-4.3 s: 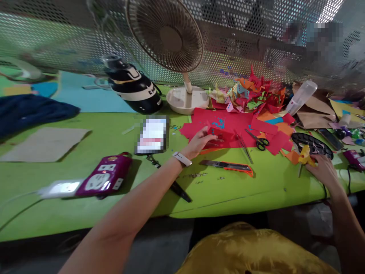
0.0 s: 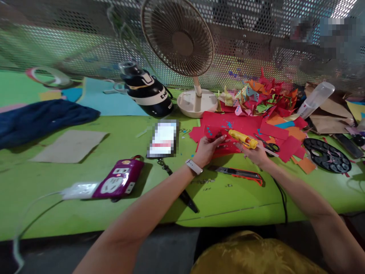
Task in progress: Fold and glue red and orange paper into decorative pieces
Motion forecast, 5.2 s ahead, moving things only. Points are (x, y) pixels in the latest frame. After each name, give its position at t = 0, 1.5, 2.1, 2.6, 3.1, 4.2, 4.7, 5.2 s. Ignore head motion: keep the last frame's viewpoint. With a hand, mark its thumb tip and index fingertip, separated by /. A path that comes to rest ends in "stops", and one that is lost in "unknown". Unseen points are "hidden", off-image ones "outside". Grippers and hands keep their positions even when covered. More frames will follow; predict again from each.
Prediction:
yellow hot glue gun: (244, 140) (244, 140) (243, 141) (284, 146) (314, 154) stops
metal tweezers: (253, 153) (253, 153) (253, 153) (253, 153) (253, 153) (261, 144) (257, 131) (255, 120)
small folded red paper piece: (217, 134) (218, 134) (218, 134) (217, 136) (217, 137) (215, 136) (212, 135) (209, 134)
left hand: (228, 137)/(225, 136) (228, 138)/(226, 135) (228, 137)/(226, 135) (229, 138)/(226, 138) (226, 137)/(223, 136) (224, 134)/(220, 134) (220, 132)/(216, 133) (218, 131)/(214, 132)
right hand: (235, 144)/(237, 144) (235, 144)/(240, 146) (241, 146)/(244, 146) (281, 151)/(287, 139) (313, 160)/(323, 148) (263, 144)/(260, 142) (254, 129)/(255, 131) (249, 115)/(248, 120)

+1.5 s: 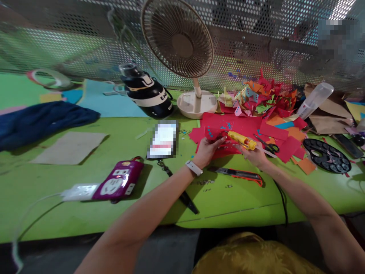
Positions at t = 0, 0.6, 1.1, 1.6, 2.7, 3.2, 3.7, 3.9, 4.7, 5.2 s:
yellow hot glue gun: (244, 141) (242, 142) (284, 146) (314, 154) stops
metal tweezers: hidden hidden (254, 154) (254, 154) (261, 144) (257, 131) (255, 120) (253, 115) (247, 127) (247, 127)
small folded red paper piece: (217, 135) (218, 135) (217, 137) (217, 138) (214, 137) (212, 136) stops
left hand: (228, 139)/(226, 136) (228, 138)/(226, 136) (228, 138)/(226, 139) (226, 137)/(223, 137) (223, 135)/(220, 135) (220, 133)/(216, 133) stops
right hand: (234, 145)/(239, 147) (241, 147)/(243, 146) (281, 151)/(286, 140) (313, 161)/(322, 148) (263, 145)/(260, 142) (253, 130)/(255, 132) (249, 116)/(248, 121) (249, 113)/(246, 117) (242, 124)/(242, 127) (242, 124)/(241, 127)

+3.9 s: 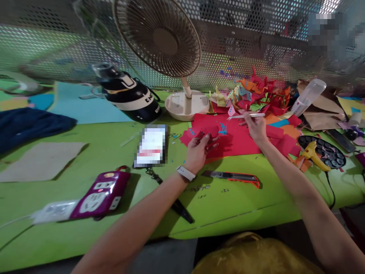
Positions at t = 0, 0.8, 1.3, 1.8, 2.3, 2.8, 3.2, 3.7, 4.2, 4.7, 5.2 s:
metal tweezers: (247, 116) (242, 128) stops
right hand: (242, 113)/(239, 118) (236, 124)/(236, 127) (236, 125)/(235, 128) stops

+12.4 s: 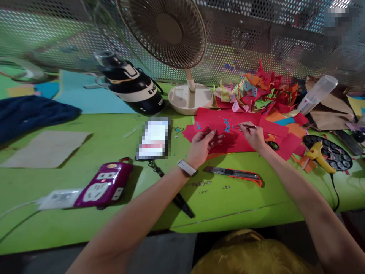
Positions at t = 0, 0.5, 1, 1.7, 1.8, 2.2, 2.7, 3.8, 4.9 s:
metal tweezers: (246, 126) (245, 127) (243, 129) (240, 133) (240, 133) (242, 126) (245, 124) (242, 125) (251, 111)
left hand: (217, 131)/(213, 131) (217, 131)/(213, 130) (217, 131)/(213, 131) (223, 133)/(223, 136) (223, 133)/(223, 135) (222, 132)/(220, 134) (223, 133)/(223, 134) stops

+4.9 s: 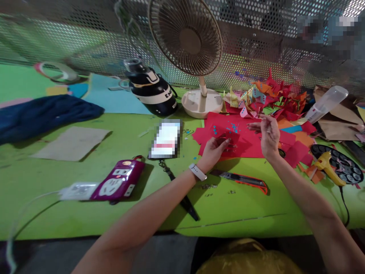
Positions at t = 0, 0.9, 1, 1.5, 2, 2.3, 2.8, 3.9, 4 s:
metal tweezers: (259, 118) (248, 130) (248, 130) (248, 130) (248, 130) (248, 130) (248, 131) (240, 139) (242, 139)
small folded red paper piece: (222, 139) (229, 140) (229, 140) (229, 140) (229, 140) (229, 141) (229, 140) (225, 146) (227, 146)
left hand: (233, 139)/(231, 139) (238, 144)/(237, 140) (238, 145)/(237, 140) (238, 146)/(237, 141) (239, 145)/(238, 141) (238, 145)/(237, 140) (237, 144)/(236, 142) (226, 132)/(224, 135) (227, 132)/(225, 135)
right hand: (260, 121)/(257, 119) (237, 138)/(240, 130) (237, 138)/(240, 130) (237, 138)/(240, 129) (237, 138)/(240, 130) (237, 138)/(240, 130) (239, 135)/(241, 127) (242, 134)/(232, 140) (244, 133)/(234, 140)

